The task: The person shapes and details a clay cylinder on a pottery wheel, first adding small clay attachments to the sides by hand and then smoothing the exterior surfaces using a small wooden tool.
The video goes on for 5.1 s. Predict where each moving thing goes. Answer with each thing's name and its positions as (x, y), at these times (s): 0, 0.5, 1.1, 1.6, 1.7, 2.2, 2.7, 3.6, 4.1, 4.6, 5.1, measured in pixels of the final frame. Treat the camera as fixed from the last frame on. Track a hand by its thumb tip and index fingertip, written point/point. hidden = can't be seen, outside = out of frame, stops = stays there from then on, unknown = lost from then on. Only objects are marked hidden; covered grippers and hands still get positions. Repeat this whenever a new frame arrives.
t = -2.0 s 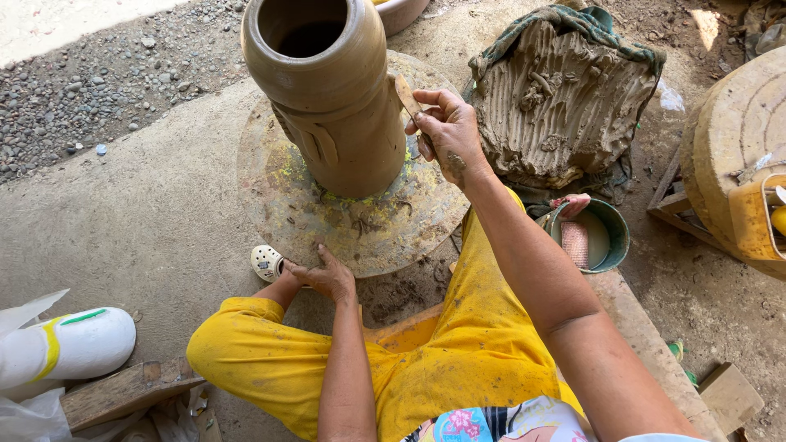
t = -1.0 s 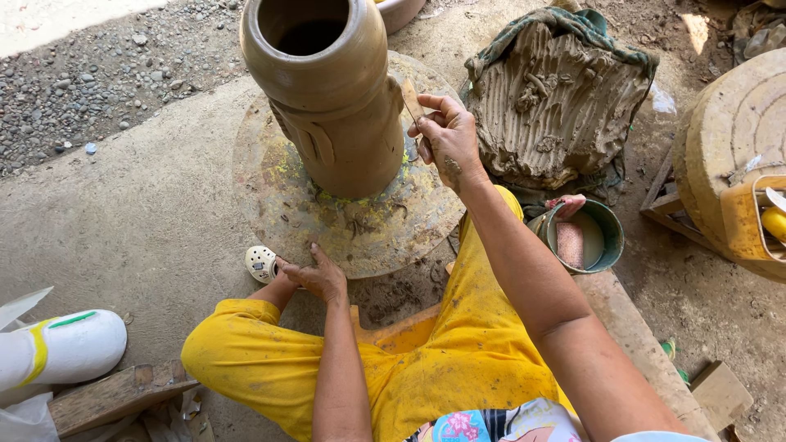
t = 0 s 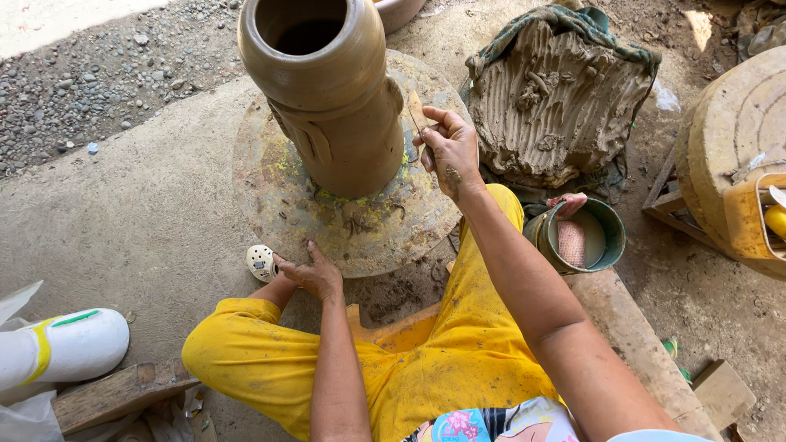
flat wooden modeling tool: (416, 113) (419, 119) (503, 137) (584, 201) (594, 213) (583, 225) (728, 225) hidden hidden hidden hidden
tall clay cylinder vase: (330, 93) (330, 93) (330, 93) (330, 93) (330, 93) (330, 93) (330, 93) (330, 93) (330, 93) (330, 93) (312, 90)
left hand: (310, 241)/(271, 256) (311, 241)/(271, 255) (320, 244)/(279, 264) (334, 248)/(292, 269) (327, 251)/(290, 272) (309, 260)/(292, 265) (298, 259)/(280, 273) (286, 263)/(263, 279) (278, 284)/(263, 296) (276, 296)/(270, 303) (278, 264)/(272, 271)
right hand: (425, 128)/(423, 108) (428, 134)/(426, 115) (504, 150)/(510, 136) (575, 214)/(580, 197) (582, 224)/(590, 207) (584, 242)/(598, 223) (708, 246)/(717, 238) (554, 132)/(558, 124) (537, 84)/(549, 92) (565, 93)/(566, 89) (541, 115)/(537, 112)

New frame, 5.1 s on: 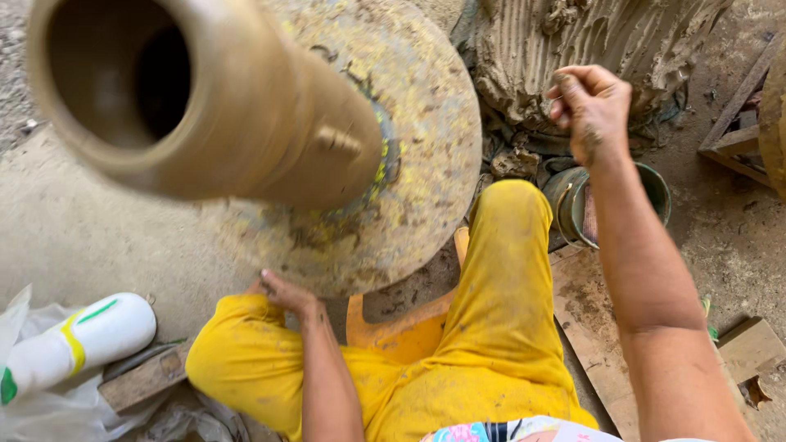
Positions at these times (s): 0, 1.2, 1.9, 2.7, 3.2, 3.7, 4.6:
tall clay cylinder vase: (227, 110) (248, 140) (244, 122) stops
small piece of clay: (559, 83) (393, 176) (368, 139) (360, 139) stops
left hand: (263, 273)/(263, 273) (291, 260)/(261, 249) (290, 253)/(265, 241) stops
right hand: (560, 77)/(555, 73) (397, 186)/(390, 166) (375, 147)/(378, 136) (360, 148)/(362, 130) (356, 158)/(362, 129) (359, 137)/(359, 123) (358, 144)/(357, 131)

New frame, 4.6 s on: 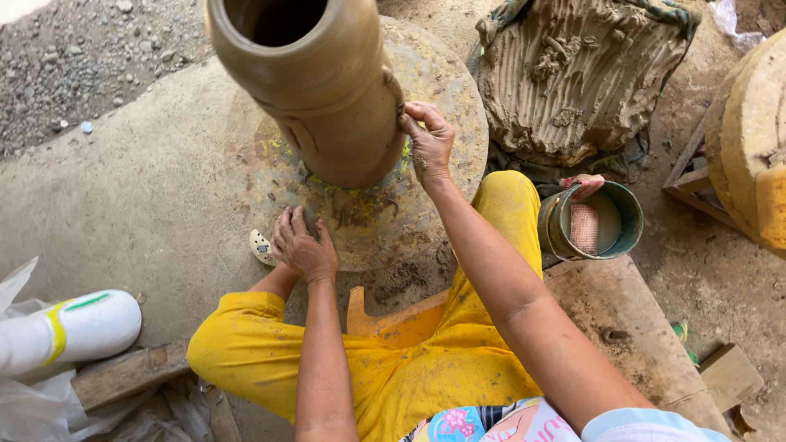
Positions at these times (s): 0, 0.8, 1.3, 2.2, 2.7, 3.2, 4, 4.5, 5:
tall clay cylinder vase: (322, 86) (322, 86) (322, 86) (322, 86) (307, 78) (305, 74) (315, 68) stops
round paint-flecked pottery wheel: (361, 145) (361, 145) (361, 145) (361, 145) (350, 146) (347, 143) (360, 126) stops
small piece of clay: (402, 113) (393, 102) (387, 101) (398, 109) (391, 113) hidden hidden hidden hidden
left hand: (320, 222)/(299, 209) (319, 234)/(292, 219) (321, 233)/(295, 219) (318, 227)/(289, 213) (303, 224)/(268, 217) (332, 226)/(299, 217) (315, 213)/(281, 207) stops
right hand: (400, 120)/(402, 107) (398, 114)/(397, 98) (387, 105)/(386, 100) (394, 144)/(399, 111) (413, 159)/(389, 121) (407, 157)/(389, 131) (465, 139)/(467, 125) (381, 144)/(393, 128) (379, 143)/(393, 124)

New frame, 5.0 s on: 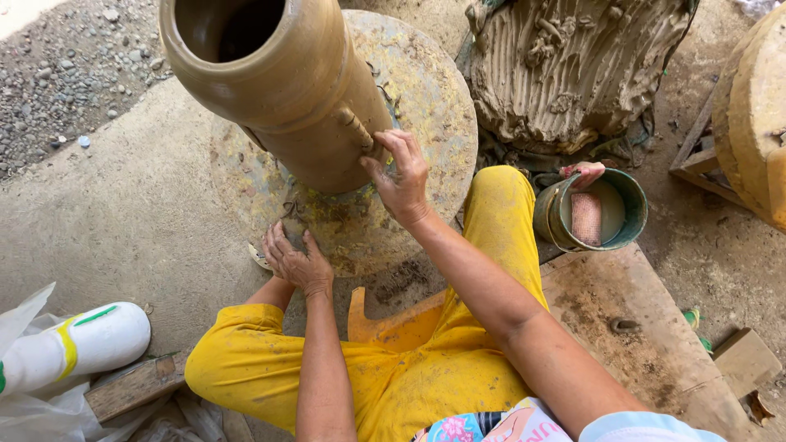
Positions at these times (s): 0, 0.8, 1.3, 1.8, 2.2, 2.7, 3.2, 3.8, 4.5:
left hand: (305, 228)/(277, 222) (306, 229)/(277, 224) (307, 229)/(278, 223) (315, 231)/(285, 226) (321, 229)/(290, 228) (323, 233)/(293, 230) (318, 233)/(290, 229) (306, 229)/(280, 222) (294, 244)/(255, 253)
right hand: (365, 155)/(377, 135) (375, 152)/(373, 132) (370, 173)/(375, 136) (354, 179)/(383, 137) (341, 178)/(378, 134) (388, 170)/(367, 138) (382, 172)/(366, 138) (397, 177)/(362, 153) (384, 181)/(348, 169)

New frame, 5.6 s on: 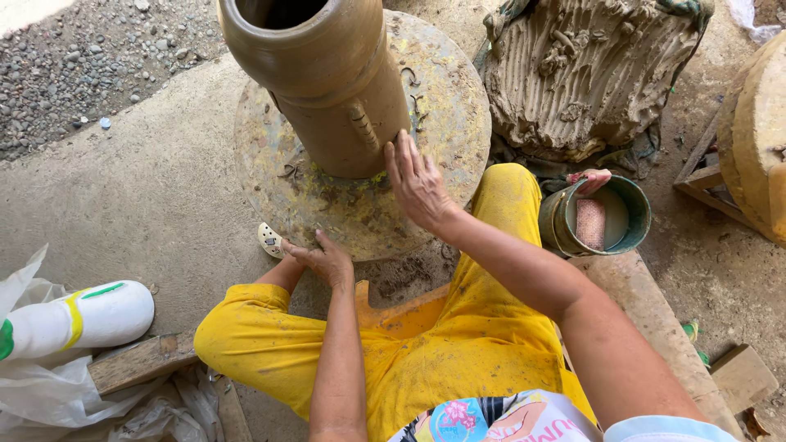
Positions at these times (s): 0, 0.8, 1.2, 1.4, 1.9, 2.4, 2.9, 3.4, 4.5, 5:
tall clay cylinder vase: (323, 74) (323, 74) (323, 74) (323, 74) (324, 71) (312, 80) (328, 82) stops
left hand: (317, 232)/(280, 244) (297, 222)/(264, 233) (297, 221)/(263, 230) (302, 223)/(267, 235) (277, 229)/(250, 239) (275, 215)/(246, 222) (293, 223)/(263, 236) (302, 230)/(272, 243) stops
right hand: (400, 180)/(389, 143) (400, 182)/(378, 145) (403, 171)/(379, 148) (407, 168)/(382, 145) (602, 212)/(604, 213) (588, 199)/(592, 200) (408, 112)/(409, 112) (402, 123)/(402, 93) (405, 130)/(408, 101) (394, 135)/(405, 106)

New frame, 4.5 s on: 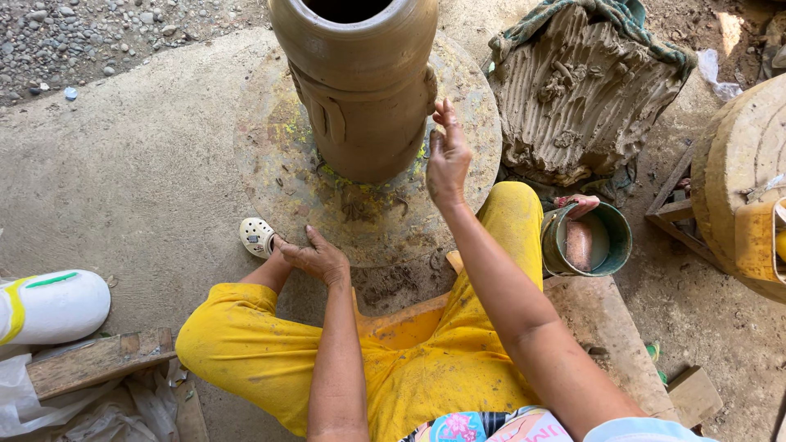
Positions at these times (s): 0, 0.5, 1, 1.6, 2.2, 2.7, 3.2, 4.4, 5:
left hand: (307, 226)/(272, 237) (308, 226)/(273, 238) (310, 226)/(273, 238) (314, 226)/(275, 240) (317, 226)/(277, 242) (323, 227)/(283, 244) (324, 229)/(284, 245) unknown
right hand: (430, 133)/(439, 105) (417, 137)/(432, 110) (429, 111)/(433, 99) (428, 112)/(432, 105) (423, 126)/(433, 103) (451, 91)/(439, 93) (436, 109)/(431, 98) (715, 245)/(723, 242) outside

